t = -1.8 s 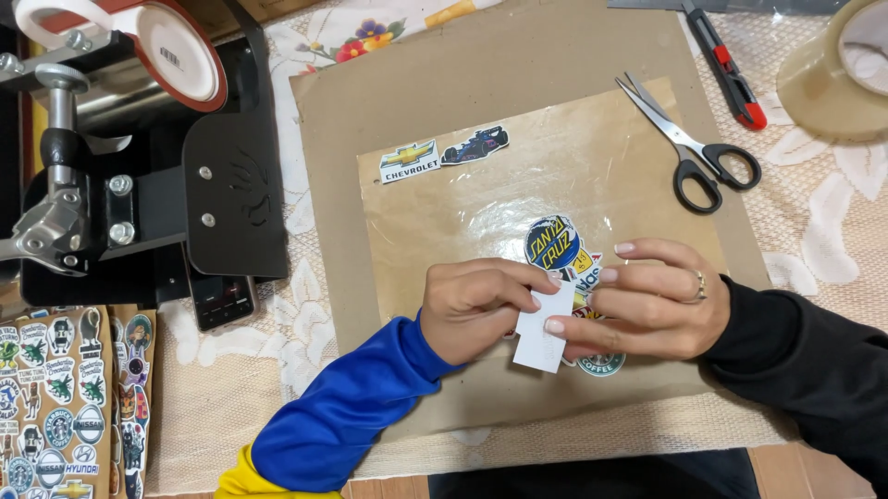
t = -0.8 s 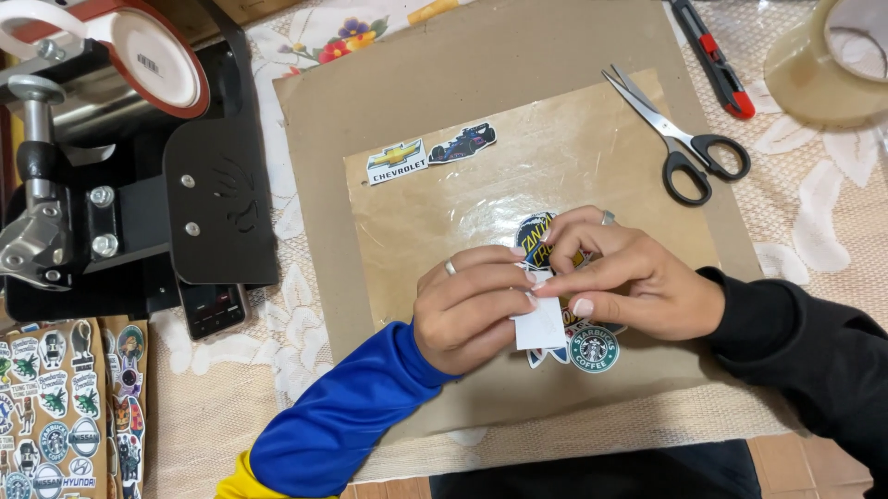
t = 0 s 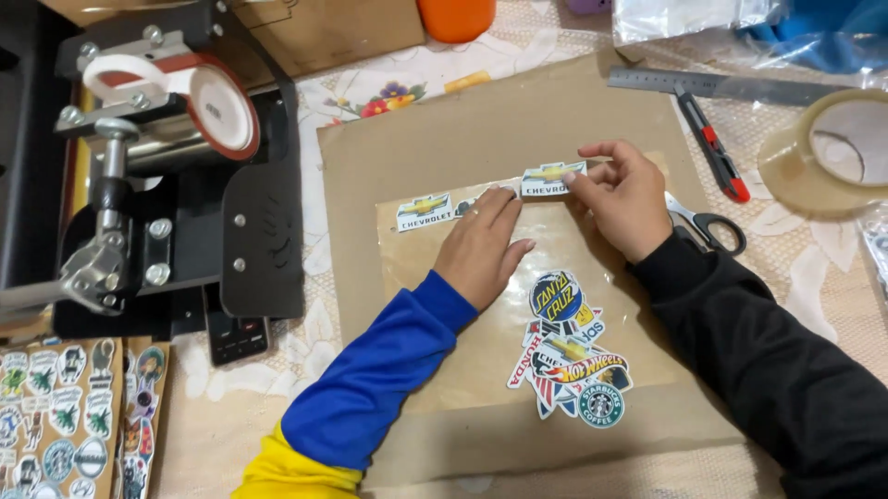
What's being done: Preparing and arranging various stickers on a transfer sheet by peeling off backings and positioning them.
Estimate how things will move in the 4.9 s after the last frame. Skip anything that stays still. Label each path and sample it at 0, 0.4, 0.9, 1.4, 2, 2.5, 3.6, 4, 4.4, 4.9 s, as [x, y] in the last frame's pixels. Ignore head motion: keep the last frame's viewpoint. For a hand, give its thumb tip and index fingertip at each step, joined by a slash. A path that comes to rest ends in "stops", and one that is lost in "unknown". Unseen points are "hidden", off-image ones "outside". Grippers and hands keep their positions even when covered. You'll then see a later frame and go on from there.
Chevrolet logo sticker: [554, 179] [551, 187] [551, 185] [556, 185] [546, 186] [542, 180] [553, 177] [556, 179] [532, 191] [532, 191]
left hand: [529, 240]/[519, 202] [543, 253]/[523, 201] [547, 259]/[530, 202] [548, 260]/[532, 202] [541, 258]/[528, 202] [535, 252]/[527, 201] [98, 347]/[85, 349] [77, 359]/[81, 362] [295, 405]/[299, 404] [424, 400]/[421, 395]
right hand: [571, 177]/[580, 157] [572, 181]/[579, 154] [568, 182]/[576, 154] [550, 181]/[582, 153] [555, 176]/[586, 146] [554, 172]/[578, 147] [564, 171]/[580, 150] [567, 171]/[579, 152] [506, 256]/[512, 226] [464, 386]/[459, 380]

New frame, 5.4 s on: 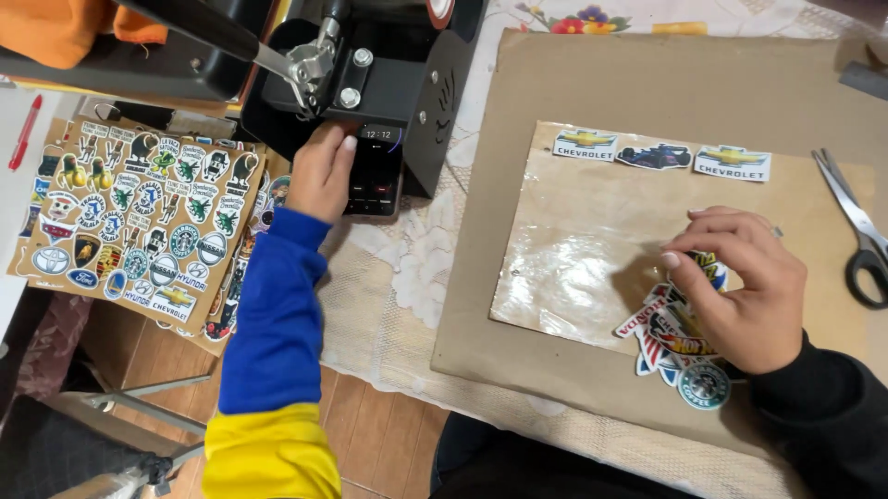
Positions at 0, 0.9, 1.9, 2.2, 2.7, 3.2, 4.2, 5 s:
small strip of clear tape: hidden hidden hidden hidden [740, 293] [735, 295] [736, 266] [706, 291]
left hand: [348, 141]/[353, 132] [367, 201]/[386, 180] [622, 241]/[630, 241] [677, 186]/[687, 172] [734, 280]/[750, 296] [735, 281]/[740, 293] [724, 294]/[727, 299] [729, 279]/[721, 312]
right hand: [666, 253]/[671, 252] [692, 281]/[710, 250] [719, 302]/[716, 284] [778, 267]/[744, 276] [791, 289]/[734, 295] [794, 284]/[733, 297] [772, 238]/[739, 250] [720, 282]/[691, 269]

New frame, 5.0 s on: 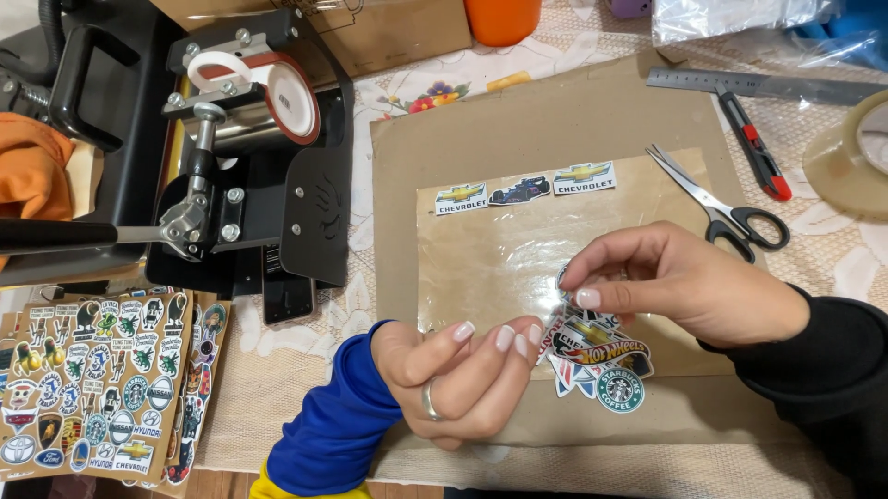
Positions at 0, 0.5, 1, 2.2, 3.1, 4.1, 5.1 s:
black-handled scissors: [715, 204] [715, 204] [715, 204] [715, 204] [715, 204] [706, 205] [565, 321]
small strip of clear tape: [554, 317] [558, 283] [557, 253] [559, 276] [561, 262] [556, 260] [562, 274]
left hand: [536, 313]/[535, 345] [530, 303]/[533, 299] [519, 276]/[509, 252] [517, 287]/[536, 268] [530, 275]/[530, 260] [535, 274]/[537, 256] [542, 286]/[548, 272]
right hand: [582, 298]/[562, 291] [596, 281]/[592, 276] [585, 301]/[603, 259] [601, 279]/[589, 276] [581, 268]/[597, 259] [726, 242]/[730, 219] [543, 382]/[578, 349]

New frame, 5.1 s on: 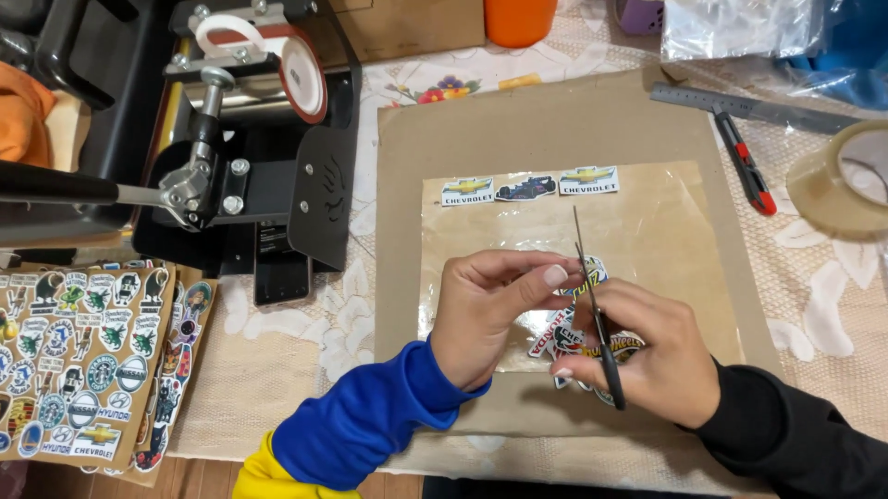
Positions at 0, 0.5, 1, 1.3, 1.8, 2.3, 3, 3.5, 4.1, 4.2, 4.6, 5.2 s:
black-handled scissors: [595, 308] [595, 302] [606, 331] [708, 286] [693, 203] [707, 201] stops
Hot Wheels sticker: [613, 344] [613, 344] [613, 344] [613, 344] [613, 344] [604, 348] [601, 340] [615, 298] [650, 303] [652, 303] [646, 307] [628, 290]
small strip of clear tape: [581, 266] [583, 270] [562, 191] [541, 180] [513, 169] [516, 169] [477, 148] hidden hidden hidden hidden hidden
left hand: [562, 276]/[566, 264] [564, 275]/[572, 262] [562, 285]/[550, 193] [550, 260]/[526, 183] [521, 234]/[500, 171] [518, 233]/[501, 173] [481, 213]/[459, 150] [475, 250]/[466, 170] [621, 382]/[623, 368] [614, 370]/[617, 363] [622, 376]/[620, 361] [580, 296]/[568, 305]
right hand: [553, 372]/[586, 341] [556, 356]/[590, 338] [674, 376]/[602, 391] [723, 346]/[668, 305] [683, 251]/[682, 245] [621, 366]/[629, 337] [624, 335]/[627, 333] [638, 303]/[633, 296] [678, 351]/[644, 335] [679, 353]/[641, 337] [682, 356]/[638, 335] [645, 304]/[638, 299]

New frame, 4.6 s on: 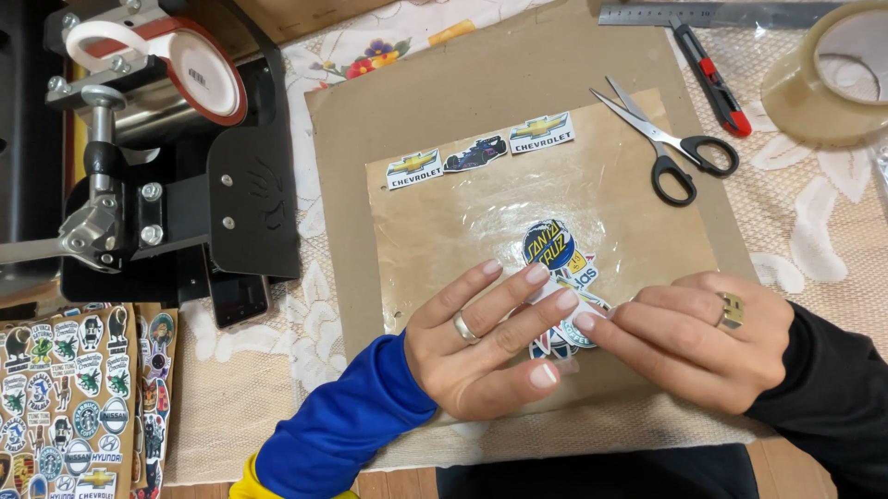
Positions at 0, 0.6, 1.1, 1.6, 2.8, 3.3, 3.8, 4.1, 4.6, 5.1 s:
Hot Wheels sticker: [566, 301] [554, 277] [629, 99] [413, 200] [400, 200] [403, 200] stops
small strip of clear tape: hidden hidden hidden hidden hidden hidden [545, 253] [572, 277] [557, 271] [531, 270]
left hand: [575, 363]/[547, 366] [525, 279]/[472, 316] [489, 255]/[442, 146] [414, 269]/[334, 179] [416, 267]/[366, 189] [414, 270]/[367, 194] [500, 284]/[507, 255] [556, 299]/[562, 271] [561, 301]/[541, 250] [532, 277]/[526, 265]
right hand: [637, 333]/[588, 315] [599, 276]/[591, 271] [662, 108]/[660, 96] [440, 189]/[444, 176] [425, 191]/[432, 182] [443, 160]/[455, 142] [584, 263]/[592, 247] [572, 288]/[568, 273] [578, 268]/[569, 267] [649, 202]/[657, 148]

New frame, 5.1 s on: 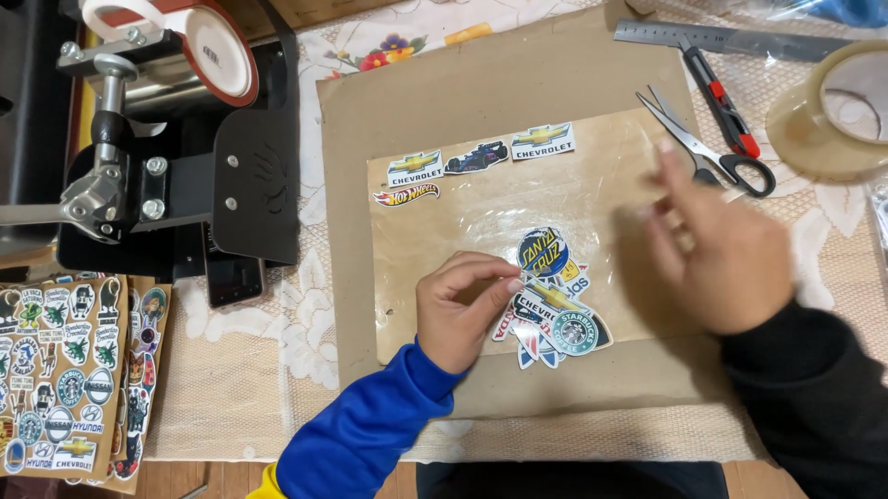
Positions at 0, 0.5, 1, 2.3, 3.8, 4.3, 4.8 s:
black-handled scissors: [701, 150] [701, 154] [696, 211] [624, 328] [693, 165] stops
round Starbucks sticker: [573, 331] [573, 331] [573, 331] [573, 331] [581, 330] [611, 227] [611, 227]
Chevrolet logo sticker: [547, 302] [547, 302] [547, 302] [547, 302] [547, 302] [556, 306] [588, 267]
small strip of clear tape: [522, 276] [514, 256] [574, 216] [561, 139] hidden hidden hidden
left hand: [522, 282]/[517, 271] [510, 267]/[505, 245] [555, 232]/[555, 211] [557, 239]/[549, 145] [312, 159]/[219, 72] [336, 167]/[262, 73] [357, 171]/[293, 68]
right hand: [643, 219]/[656, 166] [717, 192]/[719, 167] [644, 257]/[678, 209] [642, 388]/[607, 374] [576, 356]/[566, 312] [557, 338]/[551, 276] [594, 271]/[586, 249]

